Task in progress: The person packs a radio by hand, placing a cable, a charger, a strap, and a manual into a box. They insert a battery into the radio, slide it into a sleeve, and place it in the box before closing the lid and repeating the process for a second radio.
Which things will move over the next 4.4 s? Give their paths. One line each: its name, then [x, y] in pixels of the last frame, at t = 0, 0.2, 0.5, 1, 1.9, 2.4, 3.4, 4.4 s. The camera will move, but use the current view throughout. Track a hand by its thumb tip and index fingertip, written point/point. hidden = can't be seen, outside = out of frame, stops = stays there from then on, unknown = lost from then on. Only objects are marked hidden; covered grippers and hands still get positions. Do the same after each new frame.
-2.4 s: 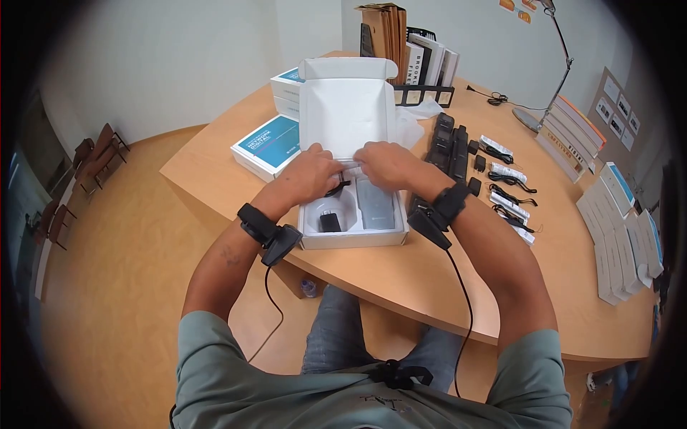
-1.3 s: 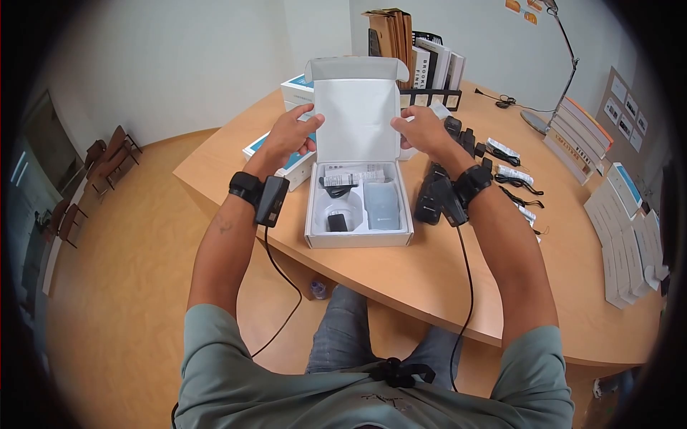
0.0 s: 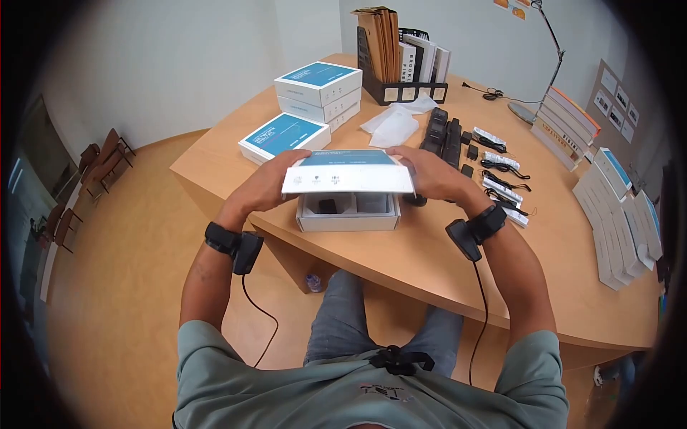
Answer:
white and teal radio box: [348, 191] [347, 190] [347, 190] [349, 196] [350, 197] [350, 182] [347, 157] [350, 118]
left hand: [303, 189]/[308, 151] [300, 191]/[307, 157] [294, 222]/[301, 185] [306, 237]/[302, 197] [298, 219]/[292, 190] [294, 190]/[289, 165] [319, 186]/[306, 146] [336, 139]/[316, 98]
right hand: [400, 173]/[390, 156] [412, 183]/[394, 161] [411, 214]/[398, 181] [393, 242]/[400, 200] [385, 244]/[396, 214] [396, 200]/[400, 174] [396, 137]/[391, 138] [390, 130]/[384, 103]

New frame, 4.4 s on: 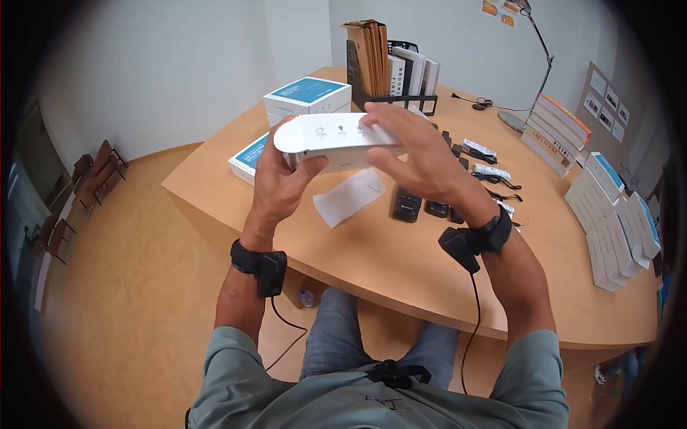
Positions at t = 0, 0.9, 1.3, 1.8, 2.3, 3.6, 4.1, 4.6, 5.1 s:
white and teal radio box: [338, 139] [366, 191] [373, 199] [373, 200] [368, 210] [590, 252] stops
left hand: [324, 161]/[304, 119] [349, 195]/[336, 138] [350, 205]/[341, 146] [351, 208]/[343, 147] [347, 201]/[337, 142] [547, 243]/[577, 236] [562, 268]/[579, 264] [553, 272]/[569, 253] [558, 270]/[568, 247]
right hand: [379, 150]/[372, 123] [350, 162]/[341, 163] [372, 161]/[356, 163] [365, 159]/[361, 165] [345, 191]/[335, 168] [576, 268]/[590, 247] [582, 287]/[594, 264] [573, 294]/[590, 261] [585, 284]/[595, 262]

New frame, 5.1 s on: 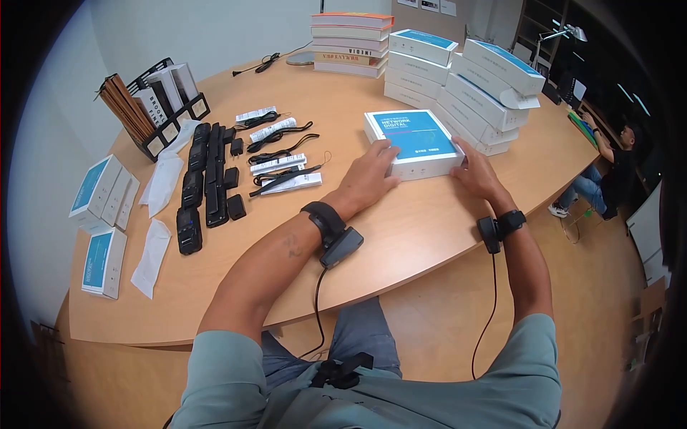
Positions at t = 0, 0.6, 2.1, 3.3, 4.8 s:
white and teal radio box: [414, 142] [415, 136] [407, 129] stops
white and teal radio box: [102, 263] [102, 263] [102, 263] [141, 294] [124, 304]
left hand: [398, 182]/[396, 150] [407, 172]/[400, 141] [108, 255]/[88, 244] [148, 355]/[122, 328] [115, 336]/[96, 313]
right hand: [455, 170]/[453, 139] [456, 160]/[458, 134] [204, 228]/[201, 206] [160, 305]/[150, 274] [112, 292]/[116, 285]

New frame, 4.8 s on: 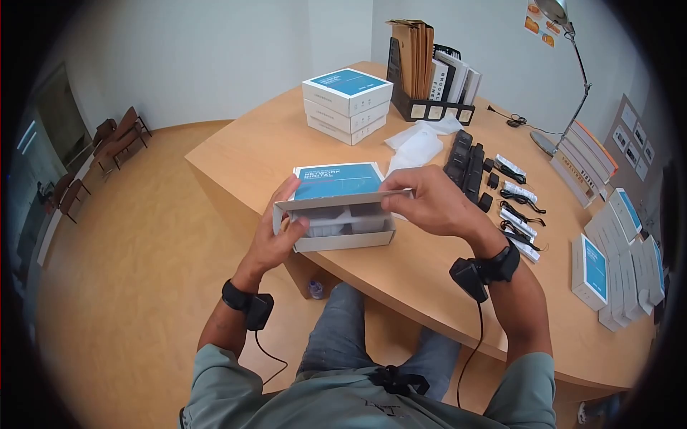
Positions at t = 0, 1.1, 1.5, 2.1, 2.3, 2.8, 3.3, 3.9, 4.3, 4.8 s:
white and teal radio box: [341, 207] [329, 194] [335, 189] [343, 189] stops
bundle of black cable, strap and white manual: [522, 243] [522, 243] [522, 243] [518, 239] [517, 237] [518, 243] [517, 243] [522, 235] [425, 170] [319, 168]
left hand: [307, 222]/[298, 183] [290, 139]/[295, 139] [298, 142]/[302, 142] [267, 156]/[261, 149] [304, 211]/[309, 199] [479, 285]/[482, 270] [491, 275]/[491, 261] [385, 229]/[385, 216] [277, 172]/[282, 170] [297, 180]/[294, 169]
right hand: [387, 201]/[387, 197] [379, 246]/[373, 223] [381, 230]/[380, 222] [499, 219]/[498, 217] [526, 247]/[525, 234] [519, 259]/[525, 236] [523, 255]/[526, 243] [530, 246]/[533, 238] [443, 184]/[446, 171] [337, 172]/[336, 164]

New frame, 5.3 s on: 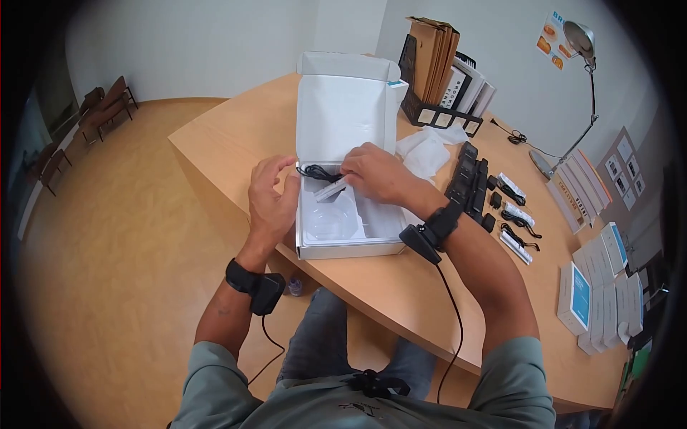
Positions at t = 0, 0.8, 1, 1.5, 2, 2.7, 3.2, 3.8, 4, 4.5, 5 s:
bundle of black cable, strap and white manual: [327, 180] [343, 181] [338, 183] [348, 181] [341, 179] stops
black charger plug: [487, 222] [487, 222] [487, 222] [487, 222] [487, 222] [495, 241] [334, 219] [335, 223] stops
black handheld radio: [444, 228] [444, 228] [444, 228] [444, 228] [444, 228] [444, 228] [444, 228] [444, 228] [455, 219] [437, 209] [465, 186]
black radio battery: [474, 233] [474, 233] [474, 233] [474, 233] [474, 233] [474, 233] [474, 233] [474, 233] [472, 239] [472, 238] [501, 212]
left hand: [292, 175]/[293, 159] [333, 193]/[330, 194] [324, 172]/[327, 169] [332, 191]/[333, 191] [330, 196]/[334, 191] [288, 191]/[292, 183] [295, 197]/[301, 186] [415, 222]/[419, 205] [468, 237]/[463, 215] [453, 233]/[450, 204] [471, 166]/[486, 170]
right hand: [350, 178]/[351, 177] [366, 185]/[365, 187] [369, 180]/[365, 181] [371, 185]/[365, 184] [376, 194]/[371, 188] [500, 256]/[502, 238] [345, 232]/[347, 214] [483, 211]/[480, 209] [477, 232]/[474, 222] [469, 249]/[476, 236] [492, 223]/[506, 206]

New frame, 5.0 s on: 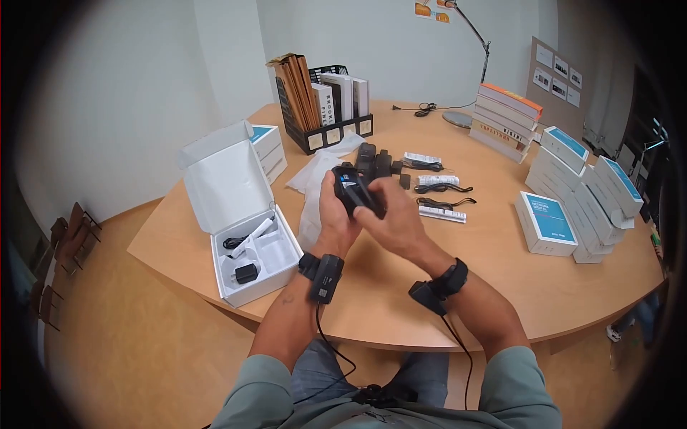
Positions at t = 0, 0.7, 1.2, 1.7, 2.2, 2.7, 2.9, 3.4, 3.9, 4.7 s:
black handheld radio: [350, 189] [351, 201] [355, 202] [355, 202] [360, 203] [363, 203] [362, 199] [413, 186] [417, 183] [438, 203]
black radio battery: [365, 197] [360, 211] [364, 210] [361, 208] [361, 209] hidden hidden hidden hidden hidden
translucent white sleeve: [311, 214] [311, 214] [311, 214] [311, 214] [311, 214] [311, 214] [311, 214] [311, 214] [317, 218] [403, 233]
left hand: [331, 172]/[349, 167] [324, 179]/[341, 169] [333, 182]/[348, 171] [335, 183]/[353, 173] [337, 187]/[366, 185] [345, 188]/[377, 187] [344, 184]/[373, 184] [367, 210]/[360, 204] [339, 216]/[329, 213] [373, 186]/[377, 192]
right hand: [360, 212]/[375, 188] [350, 226]/[364, 197] [355, 218]/[363, 189] [352, 219]/[358, 195] [358, 212]/[361, 190] [366, 208]/[365, 187] [367, 205]/[365, 180] [406, 174]/[404, 157] [414, 155]/[409, 152] [427, 188]/[412, 178]

